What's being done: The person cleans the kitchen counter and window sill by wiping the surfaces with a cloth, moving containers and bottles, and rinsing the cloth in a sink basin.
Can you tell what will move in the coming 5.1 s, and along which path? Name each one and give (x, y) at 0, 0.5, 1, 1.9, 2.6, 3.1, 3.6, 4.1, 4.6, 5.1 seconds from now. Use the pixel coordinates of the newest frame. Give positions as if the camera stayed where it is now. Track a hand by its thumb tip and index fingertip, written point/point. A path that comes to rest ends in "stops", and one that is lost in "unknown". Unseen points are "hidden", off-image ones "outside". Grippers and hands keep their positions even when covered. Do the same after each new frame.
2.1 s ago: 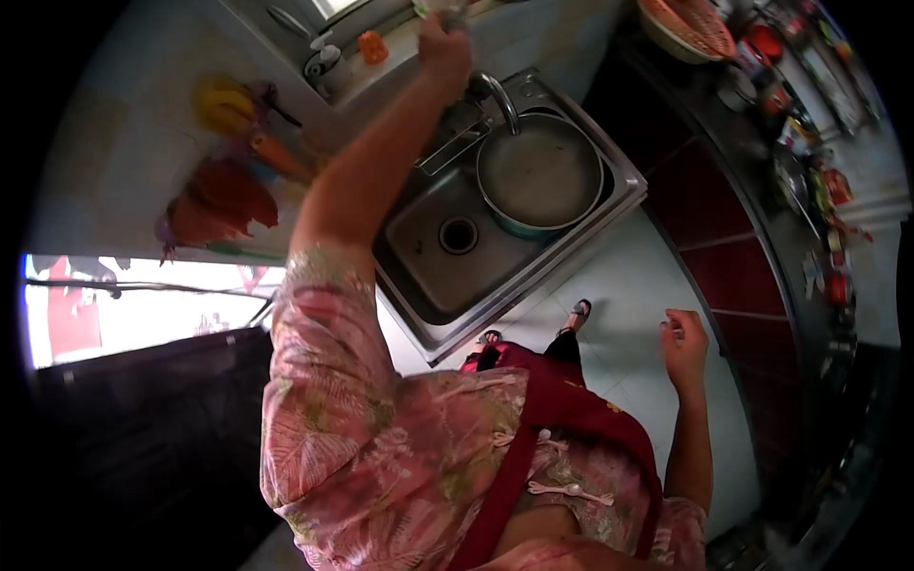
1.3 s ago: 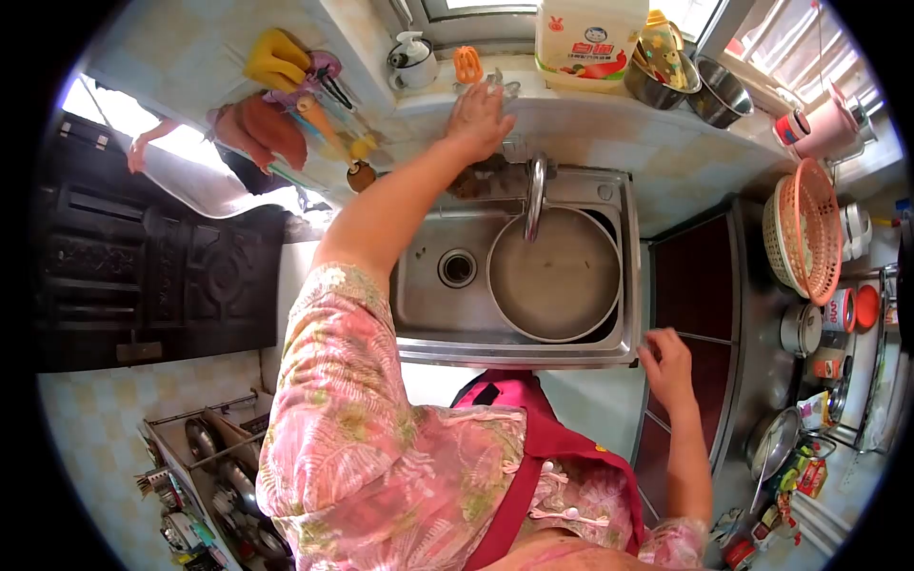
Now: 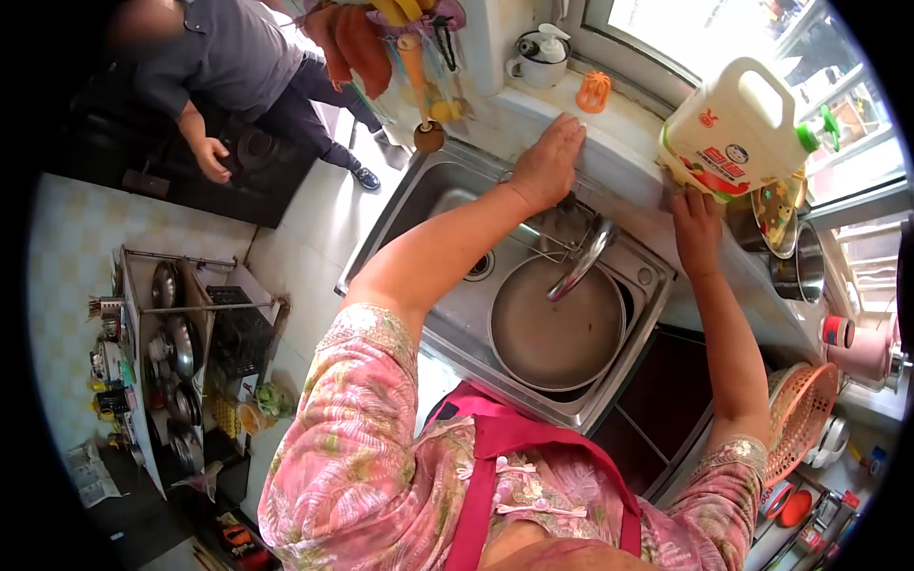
small grey cloth: (671, 193) (505, 97) (509, 97) (625, 135) (581, 90) (577, 71) (629, 139) (670, 183) (723, 228) (787, 320)
small orange plastic holder: (593, 93) (593, 93) (593, 93) (601, 82) (550, 120) (533, 106) (602, 95) stops
left hand: (568, 160)/(580, 129) (499, 200)/(496, 167) (497, 183)/(495, 156) (602, 101)/(600, 74) (559, 124)/(556, 101) (538, 114)/(533, 94) (601, 87)/(606, 72) (606, 106)/(618, 81) (647, 175)/(646, 157) (644, 180)/(644, 159)
right hand: (679, 209)/(678, 200) (516, 109)/(516, 103) (521, 113)/(521, 108) (628, 159)/(628, 143) (584, 105)/(581, 101) (572, 97)/(569, 91) (626, 156)/(636, 145) (667, 213)/(673, 187) (720, 247)/(725, 235) (786, 327)/(791, 321)

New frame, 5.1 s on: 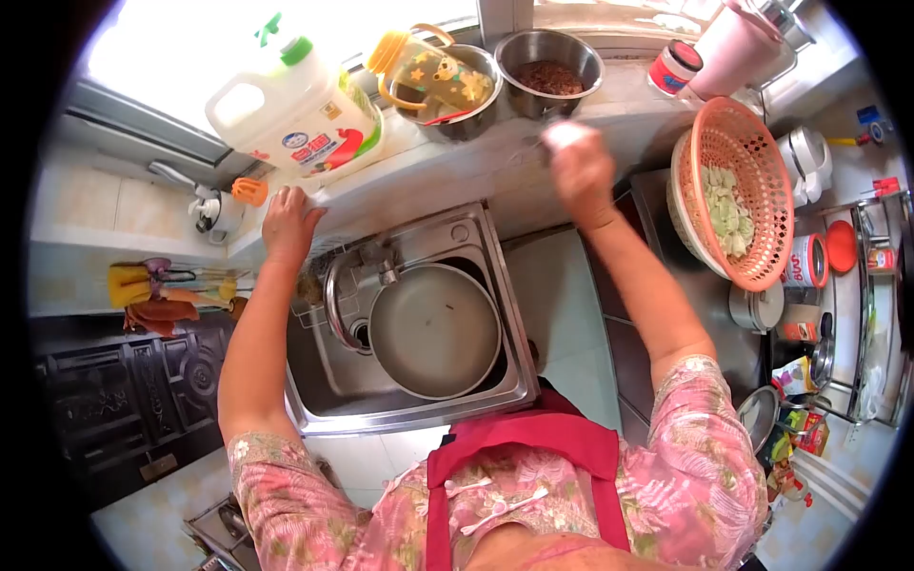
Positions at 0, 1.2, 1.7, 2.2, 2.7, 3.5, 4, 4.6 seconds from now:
small grey cloth: (547, 144) hidden (566, 81) (598, 83) (631, 86) (667, 90) (657, 85) (670, 95)
small jar with red and black lid: (674, 67) (684, 66) (676, 59) (658, 31) (635, 45) (671, 43) stops
pink thermos flask: (740, 47) (740, 47) (740, 47) (740, 47) (740, 47) (740, 47) (742, 57) (836, 68)
left hand: (321, 211)/(302, 203) (680, 93)/(647, 42) (690, 74)/(660, 46) (670, 47)/(624, 17) (640, 63)/(598, 31) (635, 98)/(599, 55) outside unknown
right hand: (558, 150)/(552, 139) (633, 94)/(628, 67) (566, 100)/(568, 76) (624, 86)/(619, 78) (642, 98)/(638, 96) (675, 102)/(673, 101) (666, 97)/(665, 94) (681, 108)/(680, 104)

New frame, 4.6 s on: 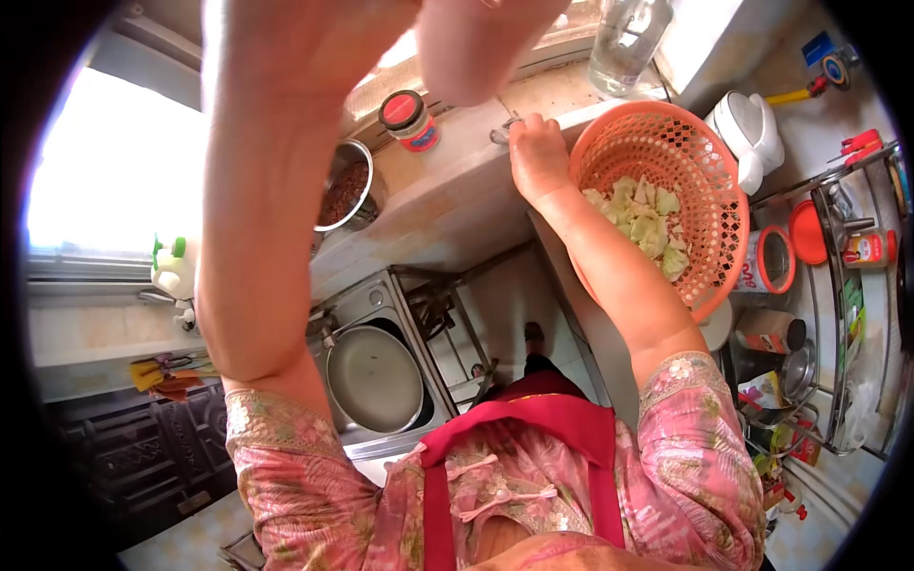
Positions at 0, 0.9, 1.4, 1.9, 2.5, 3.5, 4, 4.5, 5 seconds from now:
small grey cloth: (503, 133) hidden hidden (523, 98) (518, 122) (522, 123) (521, 114) (577, 105) (611, 99)
pink thermos flask: (478, 43) (487, 23) (484, 59) (465, 66) (453, 63) (454, 64) (445, 66) (440, 75) (440, 75)
orange colander stack with cabbage: (660, 210) (660, 210) (660, 210) (660, 210) (660, 210) (660, 210) (660, 210) (660, 210) (665, 252)
right hand: (520, 143)/(520, 137) (536, 80)/(533, 78) (554, 70)/(554, 69) (533, 102)/(529, 93) (532, 118)/(534, 118) (539, 123)/(533, 123) (541, 110)/(538, 109) (577, 92)/(575, 87) (674, 138)/(673, 128)

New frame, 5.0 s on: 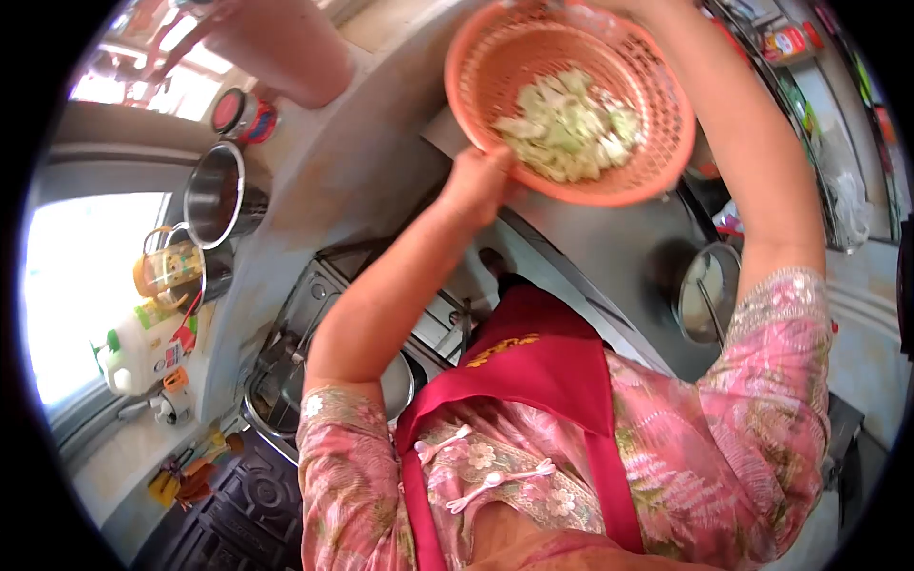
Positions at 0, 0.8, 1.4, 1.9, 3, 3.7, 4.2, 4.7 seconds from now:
orange colander stack with cabbage: (570, 100) (622, 110) stops
left hand: (517, 154)/(521, 154) outside outside outside outside outside outside outside

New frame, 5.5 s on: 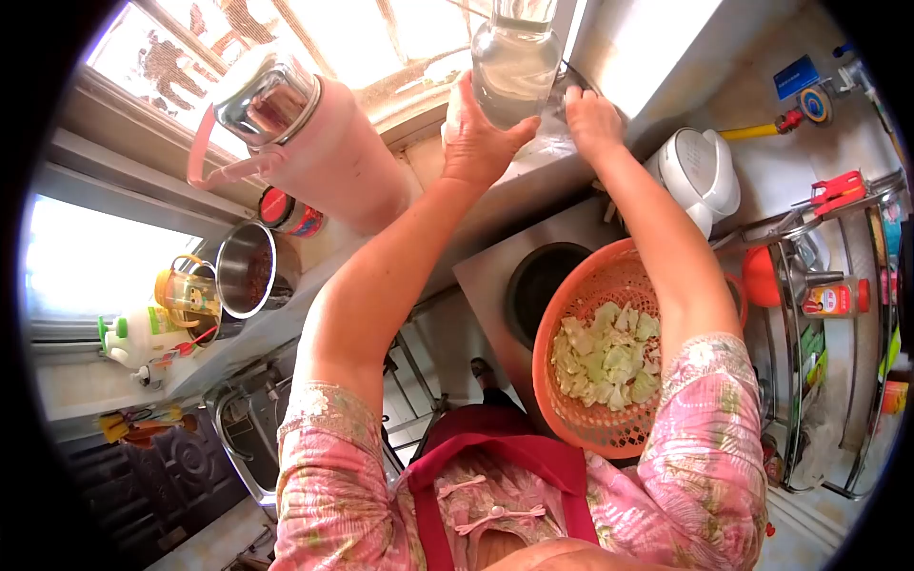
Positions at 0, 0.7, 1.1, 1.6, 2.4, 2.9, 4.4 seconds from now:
small grey cloth: (567, 94) (536, 144) (535, 159) (574, 117) (551, 97) (515, 136) hidden
clear glass water bottle: (514, 64) (511, 61) (502, 62) (498, 66) (496, 65) (490, 67) (588, 38)
left hand: (534, 121)/(467, 74) (537, 121)/(450, 69) (528, 126)/(451, 71) (520, 124)/(442, 72) (508, 132)/(442, 88) (504, 139)/(447, 97) (593, 112)/(536, 71)
right hand: (573, 112)/(572, 110) (543, 130)/(540, 128) (559, 153)/(556, 155) (577, 133)/(574, 135) (553, 116)/(550, 114) (539, 142)/(533, 140) (557, 164)/(551, 149)

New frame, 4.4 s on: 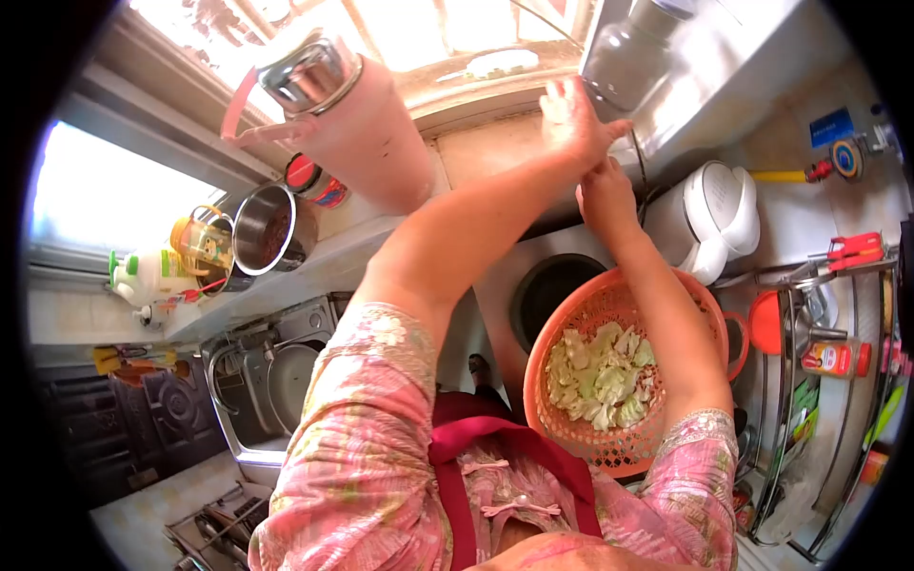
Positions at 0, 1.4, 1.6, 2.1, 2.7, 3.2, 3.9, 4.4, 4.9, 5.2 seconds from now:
small grey cloth: hidden (442, 149) (442, 168) (553, 150) (549, 174) (463, 198) (356, 235) (346, 229) (366, 215) (367, 217)
pink thermos flask: (360, 126) (355, 122) (356, 131) (405, 109) (531, 63) (530, 61) (525, 90) stops
clear glass water bottle: (631, 57) (598, 82) (598, 82) (598, 82) (598, 82) (598, 82) (598, 82) (598, 82) (598, 82) hidden
left hand: (626, 131)/(576, 82) (408, 184)/(335, 147) (407, 191)/(332, 153) (452, 176)/(379, 131) (552, 143)/(462, 84) (522, 159)/(466, 92) (423, 287)/(389, 241) (371, 385)/(365, 372) (360, 386)/(353, 374) (363, 384)/(358, 373)
right hand: (583, 176)/(580, 160) (462, 147)/(458, 149) (468, 167)/(459, 166) (553, 161)/(548, 158) (548, 184)/(546, 181) (431, 198)/(437, 172) (388, 234)/(375, 223) (368, 224)/(366, 224) (390, 220)/(385, 201) (378, 222)/(375, 212)

